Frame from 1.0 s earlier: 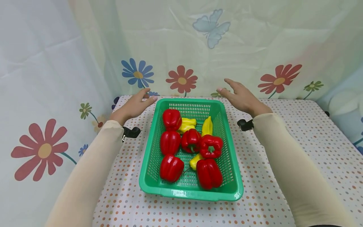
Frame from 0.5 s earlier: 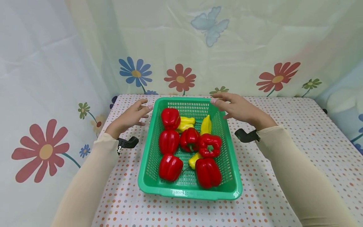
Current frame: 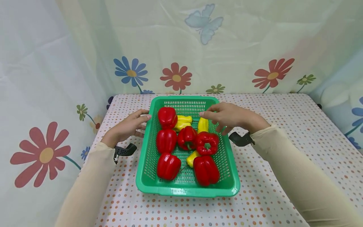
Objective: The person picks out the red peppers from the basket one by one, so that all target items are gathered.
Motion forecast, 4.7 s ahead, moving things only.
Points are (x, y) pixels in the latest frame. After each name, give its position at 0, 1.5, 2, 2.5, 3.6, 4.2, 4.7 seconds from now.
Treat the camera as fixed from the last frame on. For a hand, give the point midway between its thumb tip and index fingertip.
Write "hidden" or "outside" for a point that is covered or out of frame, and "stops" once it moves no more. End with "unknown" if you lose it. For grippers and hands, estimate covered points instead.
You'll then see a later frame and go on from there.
red bell pepper: (207, 143) (207, 145) (209, 145) (208, 145) (211, 120) (229, 107) (234, 107)
left hand: (159, 115) (163, 121) (163, 121) (163, 122) stops
right hand: (209, 116) (207, 144) (209, 145) (206, 143) (220, 116) (242, 102) (246, 102)

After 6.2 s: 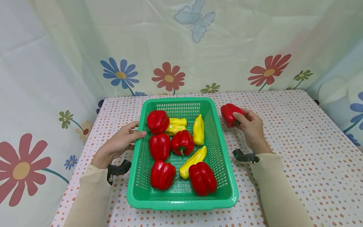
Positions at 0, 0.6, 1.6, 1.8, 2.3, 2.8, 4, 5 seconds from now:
right hand: (244, 110) (245, 112) (247, 113) (247, 113) (248, 113) (249, 112) (250, 112) (257, 99)

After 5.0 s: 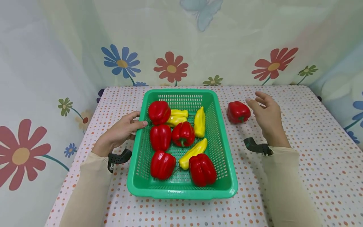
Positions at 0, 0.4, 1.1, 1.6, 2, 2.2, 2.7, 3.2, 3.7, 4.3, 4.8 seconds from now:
red bell pepper: (202, 170) (202, 170) (202, 170) (202, 170) (203, 170) (203, 170) (204, 171) (203, 171) (202, 165) (204, 154) (206, 144)
right hand: (260, 94) (227, 110) (199, 149) (200, 161) (202, 165) (203, 166) (205, 166) (205, 165) (206, 158) (211, 146) (216, 137)

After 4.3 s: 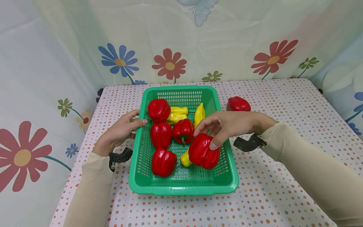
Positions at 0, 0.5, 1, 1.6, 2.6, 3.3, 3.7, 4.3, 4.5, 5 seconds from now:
red bell pepper: (204, 151) (206, 141) (209, 131) (216, 124) (238, 108) (256, 99) (261, 97) (264, 96) (264, 97) (261, 100)
right hand: (211, 143) (215, 133) (219, 124) (228, 116) (253, 100) (271, 93) (277, 92) (281, 93) (280, 95) (277, 97)

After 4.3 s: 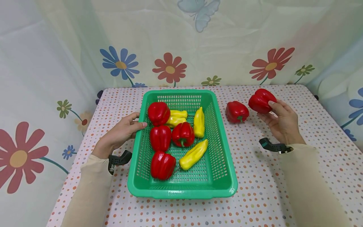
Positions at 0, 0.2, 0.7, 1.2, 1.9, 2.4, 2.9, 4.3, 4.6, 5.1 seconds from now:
red bell pepper: (262, 101) (262, 102) (259, 104) (257, 106) (256, 108) stops
right hand: (279, 98) (278, 99) (275, 102) (272, 103) (271, 106) (270, 106) (270, 108) stops

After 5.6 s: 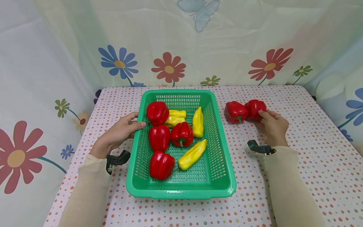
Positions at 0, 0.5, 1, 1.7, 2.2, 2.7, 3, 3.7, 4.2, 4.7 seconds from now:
right hand: (270, 109) (270, 108) (271, 107) (269, 90) (225, 89) (197, 105) (193, 115) (189, 127) (189, 132) (190, 131)

